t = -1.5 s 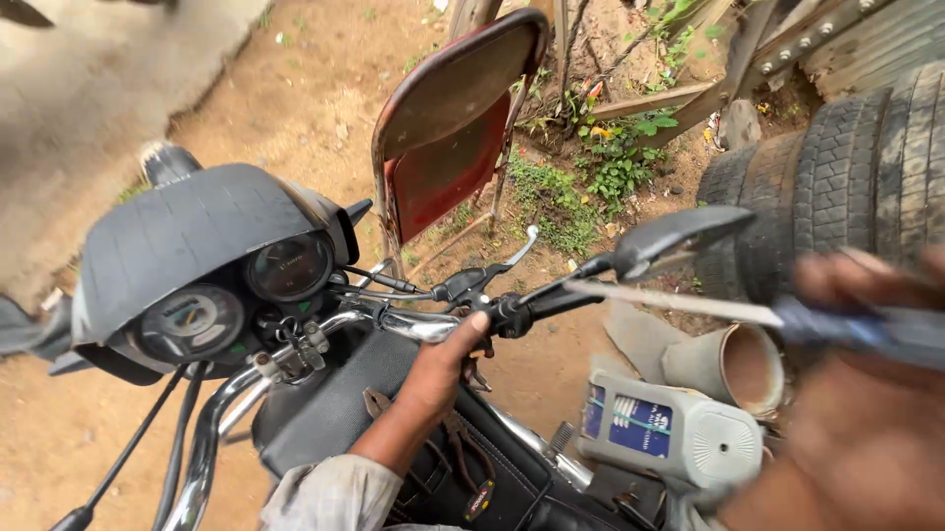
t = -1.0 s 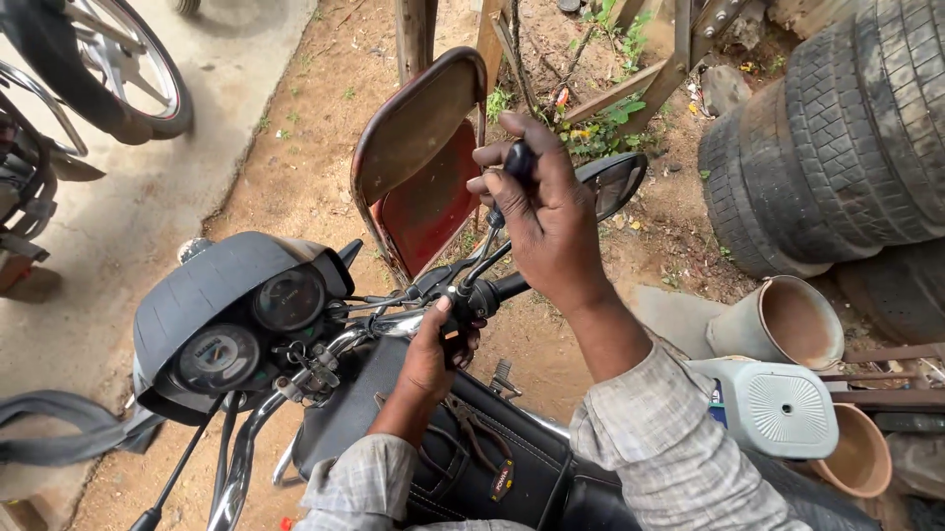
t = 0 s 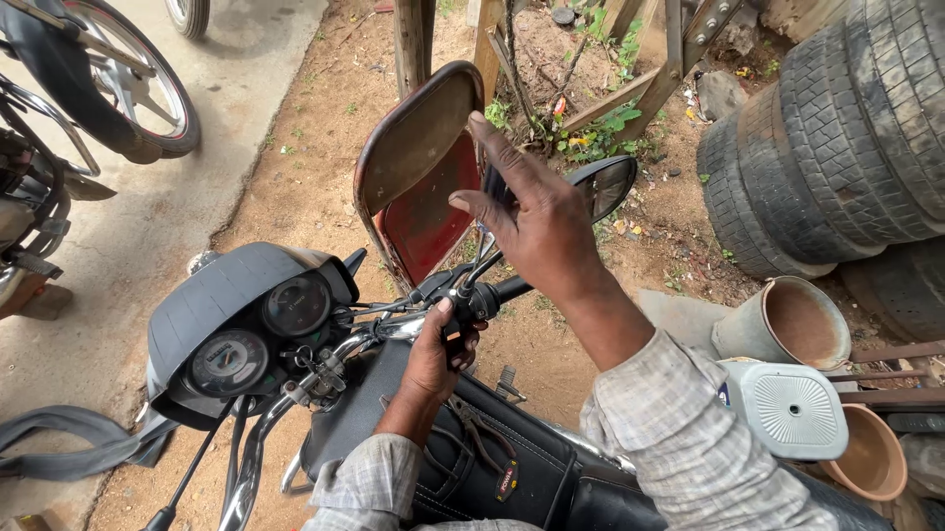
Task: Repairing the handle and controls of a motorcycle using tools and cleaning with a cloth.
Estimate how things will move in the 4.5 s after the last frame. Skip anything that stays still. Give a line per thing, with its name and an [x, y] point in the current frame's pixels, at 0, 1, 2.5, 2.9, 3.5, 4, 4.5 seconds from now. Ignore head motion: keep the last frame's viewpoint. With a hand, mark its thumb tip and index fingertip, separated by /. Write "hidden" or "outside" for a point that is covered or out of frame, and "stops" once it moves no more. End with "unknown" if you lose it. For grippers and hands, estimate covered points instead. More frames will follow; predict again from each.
right hand: [474, 199]/[487, 138] [483, 188]/[475, 141] [487, 183]/[478, 137] [487, 182]/[481, 143] [479, 184]/[485, 131] [477, 194]/[469, 162] [482, 178]/[485, 144]

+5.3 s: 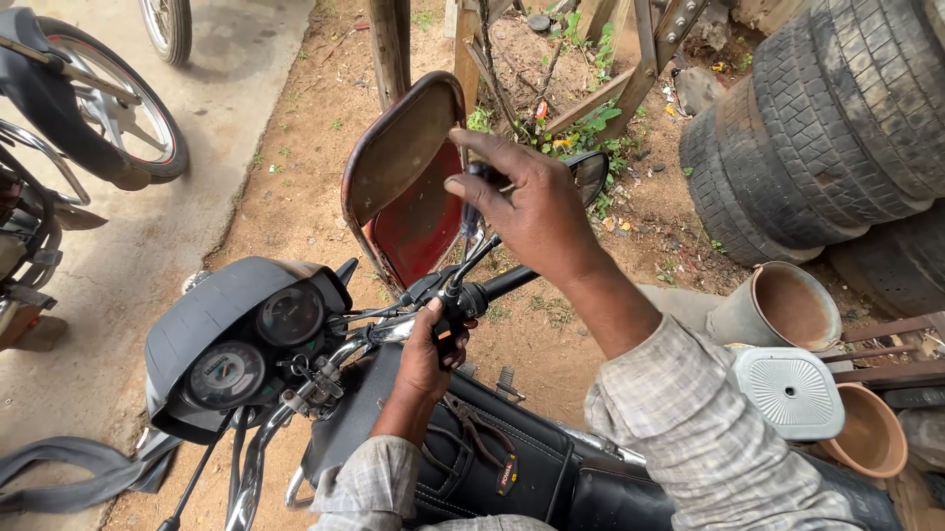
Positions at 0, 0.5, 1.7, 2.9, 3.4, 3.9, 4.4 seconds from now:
left hand: [433, 298]/[466, 317] [431, 299]/[466, 318] [430, 299]/[464, 316] [433, 302]/[439, 315] stops
right hand: [462, 179]/[481, 153] [465, 183]/[464, 136] [458, 184]/[457, 136] [465, 181]/[456, 147] [469, 174]/[481, 156] [462, 180]/[466, 149] [452, 168]/[443, 180]

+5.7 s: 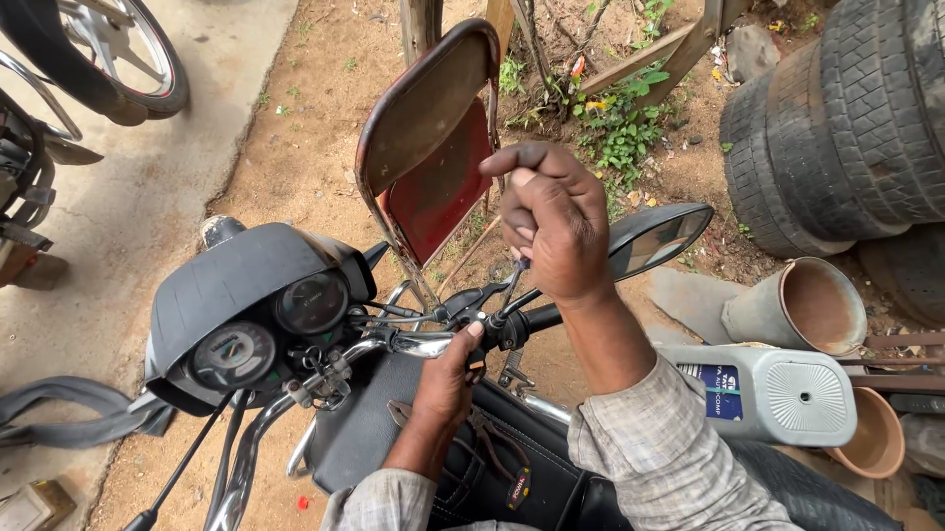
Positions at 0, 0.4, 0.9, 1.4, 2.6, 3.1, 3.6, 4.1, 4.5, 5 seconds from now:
blue-handled screwdriver: [521, 264] [547, 240] [573, 353] [560, 338] [560, 316] [574, 337] [574, 347] [571, 354] [552, 331] [574, 341]
right hand: [506, 191]/[471, 186] [567, 136]/[556, 134] [598, 272]/[584, 264] [591, 251]/[577, 240] [563, 319]/[567, 295] [572, 338]/[599, 317] [582, 361]/[602, 332] [590, 364]/[600, 342] [590, 341]/[561, 307] [578, 363]/[597, 333]

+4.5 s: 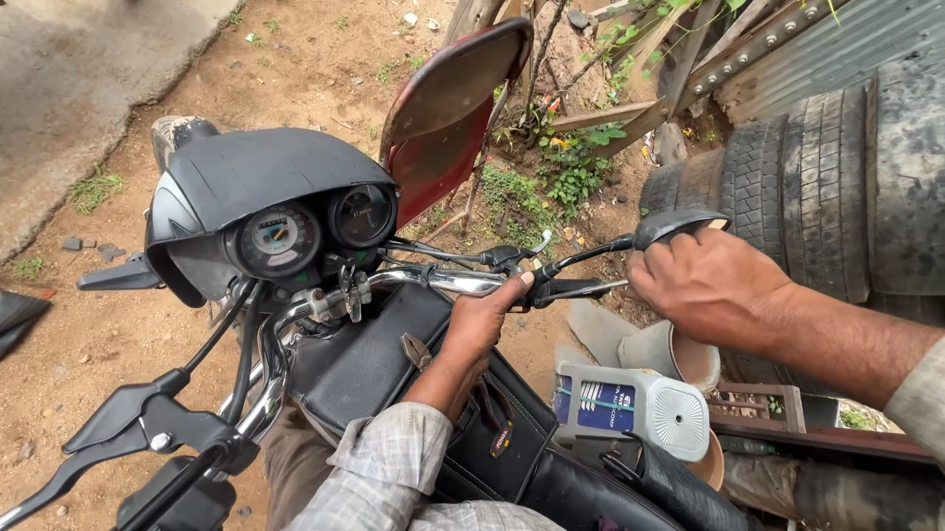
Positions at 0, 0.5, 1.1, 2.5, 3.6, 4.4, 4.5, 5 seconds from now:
blue-handled screwdriver: [632, 280] [644, 293] [640, 303] [722, 280] [669, 249] [660, 251] [658, 252] [666, 257]
left hand: [527, 279]/[528, 280] [534, 285]/[531, 285] [538, 287]/[533, 286] [533, 288]/[520, 295] [514, 266]/[508, 285] stops
right hand: [668, 291]/[646, 261] [649, 309]/[663, 290] [647, 310]/[676, 312] [736, 271]/[752, 253] [695, 248]/[700, 221] [694, 246]/[698, 223] [696, 246]/[699, 223] [692, 242]/[672, 233]

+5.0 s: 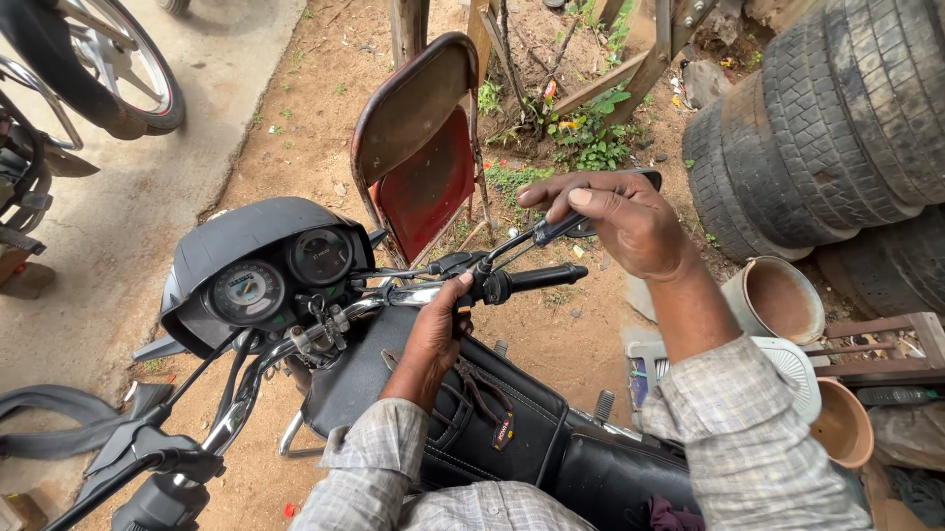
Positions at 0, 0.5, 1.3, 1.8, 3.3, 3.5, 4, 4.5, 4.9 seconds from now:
blue-handled screwdriver: [543, 233] [550, 224] [546, 226] [556, 214] [470, 435] [456, 442] [401, 371] [360, 383] [409, 424]
left hand: [463, 276]/[466, 286] [468, 280]/[474, 289] [472, 286]/[480, 299] [472, 286]/[484, 292] [335, 427]/[329, 405] [356, 424]/[349, 401] [315, 424]/[313, 408] [283, 432]/[292, 421] [272, 443]/[327, 395]
right hand: [563, 211]/[542, 208] [595, 182]/[573, 193] [592, 186]/[557, 167] [604, 173]/[576, 172] [519, 430]/[503, 403] [491, 463]/[484, 437] [382, 382]/[384, 342] [345, 401]/[347, 370] [423, 433]/[416, 393]

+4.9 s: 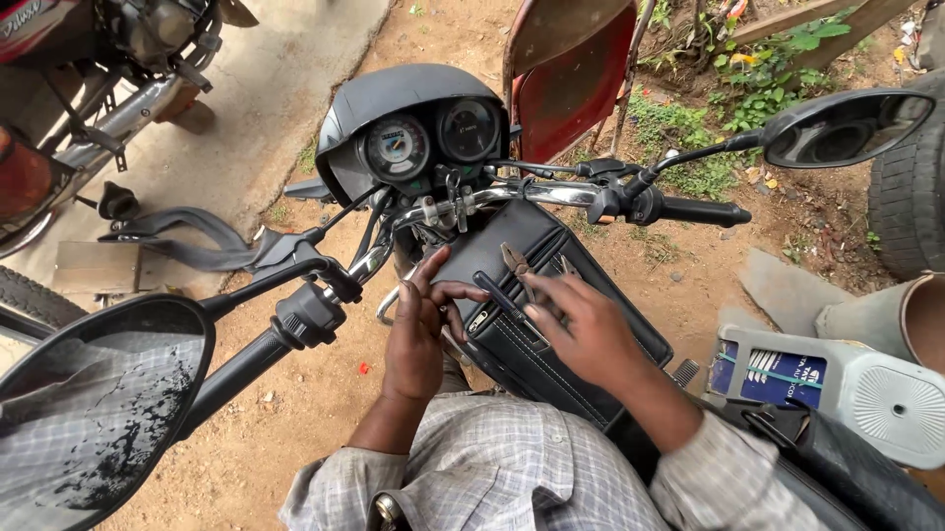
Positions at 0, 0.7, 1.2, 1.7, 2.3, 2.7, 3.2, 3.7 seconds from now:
purple cloth: [754, 521] [754, 521] [698, 486] [567, 461] [586, 403] [726, 226] [664, 231] [643, 220]
left hand: [398, 278]/[444, 258] [683, 412]/[654, 348] [711, 462]/[701, 501] [524, 469]/[537, 475] [503, 349]/[522, 362] [564, 374]/[555, 363] unknown
right hand: [528, 317]/[528, 279] outside [698, 514]/[729, 485] [566, 481]/[566, 449] [637, 402]/[630, 389] [829, 194]/[803, 191] [650, 249]/[638, 215] [641, 223]/[664, 187]

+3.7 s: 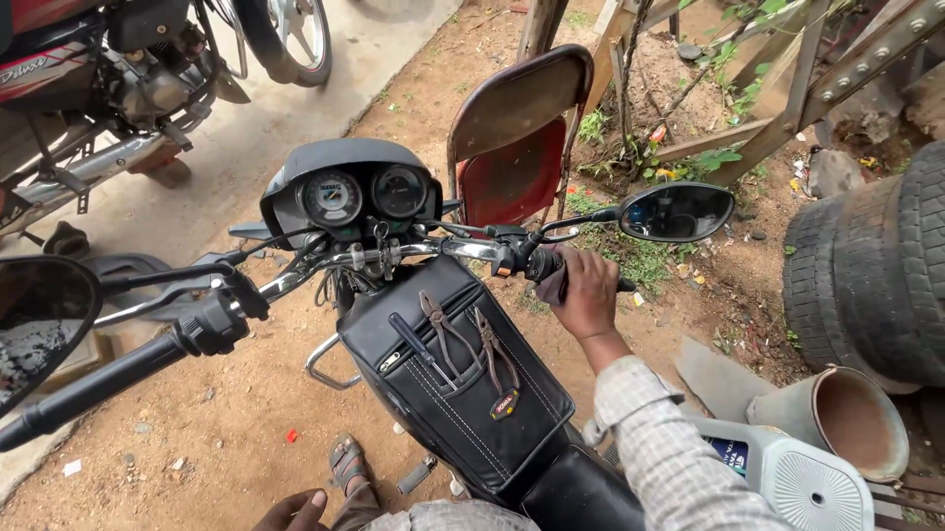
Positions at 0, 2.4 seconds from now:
purple cloth: [555, 277] [572, 286]
right hand: [554, 280]/[571, 250] [556, 305]/[563, 279]

